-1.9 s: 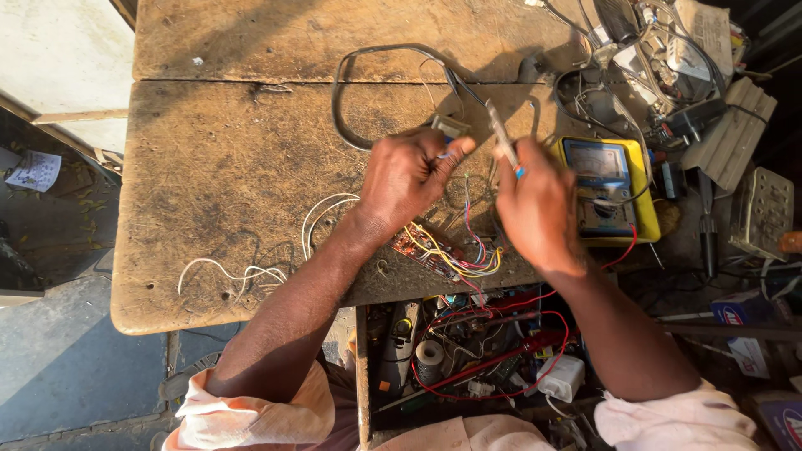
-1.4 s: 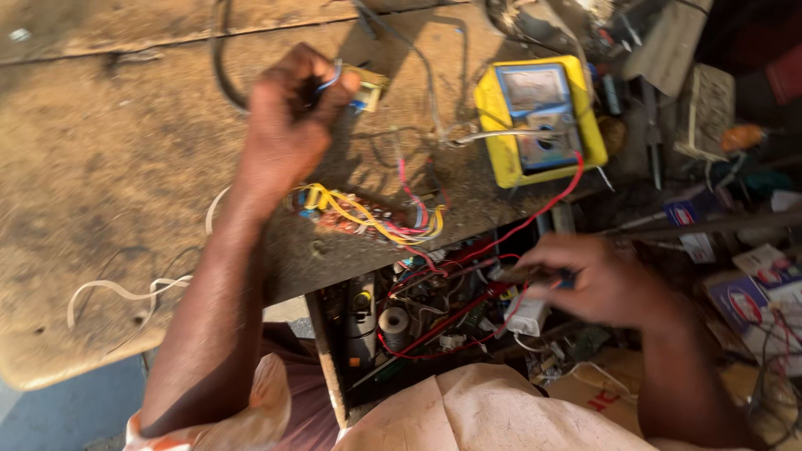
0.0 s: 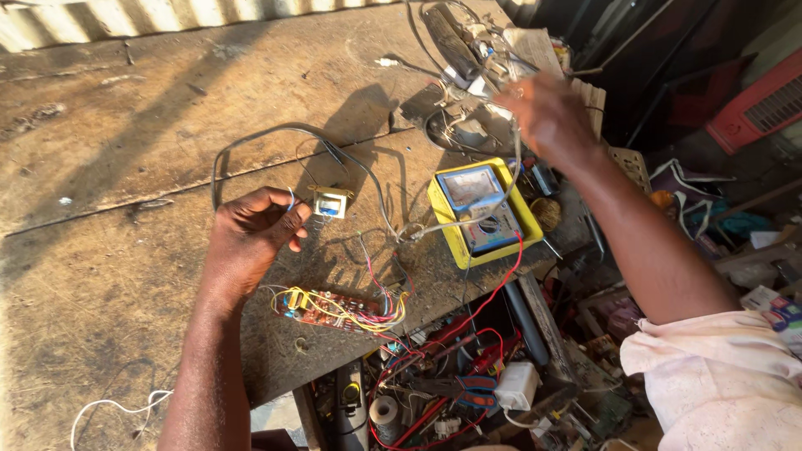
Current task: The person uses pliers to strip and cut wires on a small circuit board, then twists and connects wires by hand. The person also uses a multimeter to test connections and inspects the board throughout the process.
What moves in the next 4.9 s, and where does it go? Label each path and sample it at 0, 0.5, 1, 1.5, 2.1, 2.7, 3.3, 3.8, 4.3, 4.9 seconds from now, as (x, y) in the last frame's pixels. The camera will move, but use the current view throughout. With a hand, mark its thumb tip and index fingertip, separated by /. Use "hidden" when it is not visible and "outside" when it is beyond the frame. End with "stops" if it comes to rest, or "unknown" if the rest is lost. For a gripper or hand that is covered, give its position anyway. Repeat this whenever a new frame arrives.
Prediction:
grey power cord with plug: (378, 190) (368, 239) (386, 245) (378, 246) (370, 222) (358, 222) (384, 263) (382, 294) (385, 296) (380, 281)
left hand: (308, 208)/(307, 206) (269, 259)/(267, 254) (283, 272)/(279, 262) (273, 274)/(271, 264) (256, 259)/(255, 251) (237, 268)/(236, 255) (273, 324)/(273, 311) (293, 348)/(298, 331) (320, 369)/(325, 350) (303, 328)/(310, 321)
right hand: (497, 90)/(472, 82) (622, 197)/(615, 182) (642, 241)/(634, 236) (582, 265)/(592, 260) (632, 190)/(644, 188) (614, 205)/(624, 204) (639, 241)/(641, 244) (551, 354)/(548, 352) (331, 358)/(328, 345) (355, 315)/(357, 302)

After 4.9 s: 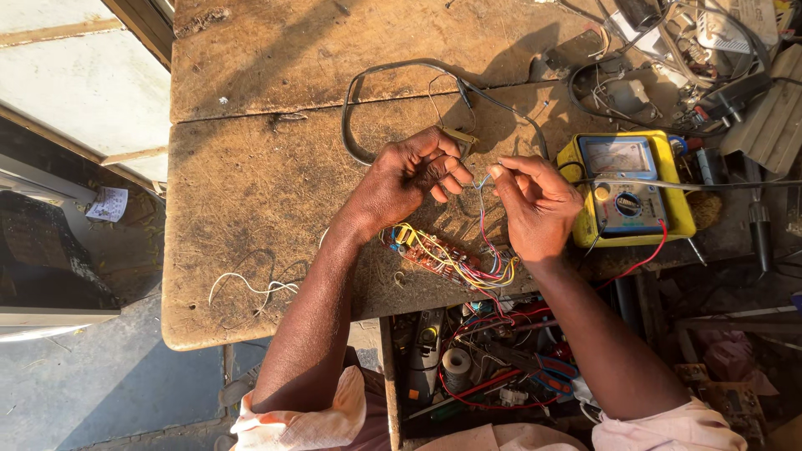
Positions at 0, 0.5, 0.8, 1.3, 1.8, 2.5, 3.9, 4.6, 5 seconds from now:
left hand: (455, 161)/(460, 160) (460, 167)/(467, 159) (465, 168)/(475, 161) (467, 170)/(474, 163) (467, 171)/(475, 163) (467, 173)/(475, 165) stops

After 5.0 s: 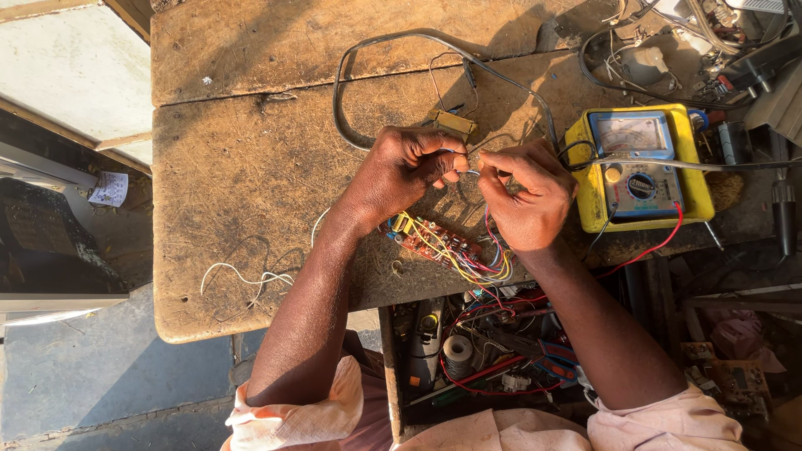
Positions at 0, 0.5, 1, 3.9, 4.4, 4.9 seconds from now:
grey power cord with plug: (548, 110) (547, 111) (548, 112) (540, 132) (527, 124) (519, 134)
small yellow and blue transformer: (454, 125) (453, 126) (454, 127) (486, 124) stops
left hand: (454, 162)/(466, 149) (453, 163)/(465, 149) (455, 163)/(465, 151) (432, 170)/(435, 162) (433, 165)/(434, 159) (433, 162)/(430, 158)

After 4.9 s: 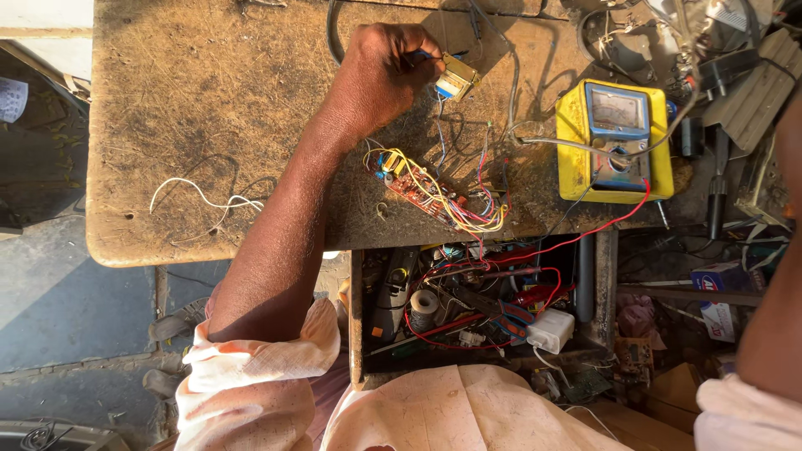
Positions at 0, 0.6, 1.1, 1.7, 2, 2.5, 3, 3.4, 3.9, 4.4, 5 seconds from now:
grey power cord with plug: (516, 70) (557, 108) stops
small circuit board with coloured wires and switch: (421, 190) (449, 210) (470, 232) (467, 207) (459, 202) (451, 180) (451, 171) (445, 168) (445, 168) stops
left hand: (454, 54)/(451, 50) (535, 104)/(503, 36) (542, 344)/(561, 307) (530, 279)/(527, 255) (508, 293)/(516, 264) (547, 284)/(535, 259) (565, 291)/(543, 235) (552, 292)/(540, 239) (549, 288)/(542, 238) (544, 287)/(540, 237) (537, 285)/(533, 246)

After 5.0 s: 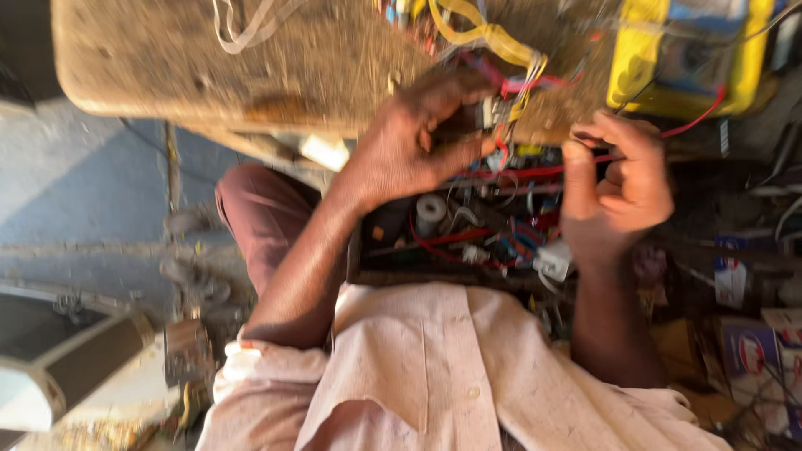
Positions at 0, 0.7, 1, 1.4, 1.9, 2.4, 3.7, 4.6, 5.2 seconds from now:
pliers with blue and red handles: (516, 238) (515, 225) (551, 214) (512, 215) (506, 193) (499, 177) stops
small circuit board with coloured wires and switch: (424, 35) (422, 16) (415, 10) (419, 22) stops
left hand: (489, 139)/(491, 86) (468, 131)/(483, 83) (465, 135)/(475, 91) (476, 145)/(472, 104) (476, 147)/(481, 101) (478, 137)/(489, 105) (472, 139)/(483, 113) stops
right hand: (571, 149)/(589, 128) (514, 239)/(518, 212) (549, 225)/(534, 206) (492, 234)/(494, 216) (487, 207)/(489, 186) (484, 181)/(481, 167) (477, 194)/(468, 194) (482, 190)/(484, 177) (476, 182)/(479, 171)

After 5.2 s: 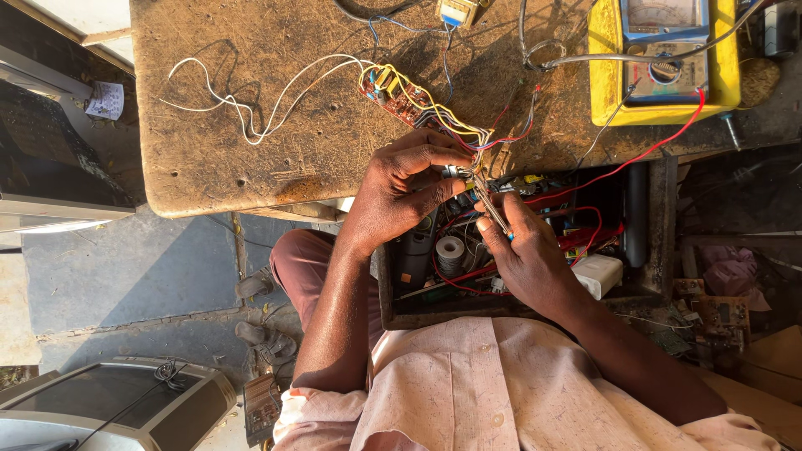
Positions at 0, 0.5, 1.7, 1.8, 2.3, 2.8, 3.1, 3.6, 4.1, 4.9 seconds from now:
pliers with blue and red handles: (497, 215) (497, 214) (500, 209) (500, 209) (496, 210) (503, 204) (513, 230) (530, 218) (508, 204) (501, 203)
left hand: (463, 187)/(470, 162) (461, 186)/(468, 162) (464, 187)/(471, 160) (464, 187)/(471, 160) (463, 189)/(470, 163) (462, 183)/(470, 159) (461, 185)/(471, 158) (466, 186)/(470, 141) (465, 184)/(471, 136) (464, 182)/(466, 148)
right hand: (481, 221)/(484, 210) (482, 221)/(480, 213) (489, 212)/(490, 190) (488, 213)/(490, 189) (484, 214)/(491, 197) (489, 214)/(487, 204) (508, 231)/(490, 222) (509, 231)/(509, 213) (494, 207)/(498, 196) (490, 207)/(503, 197)

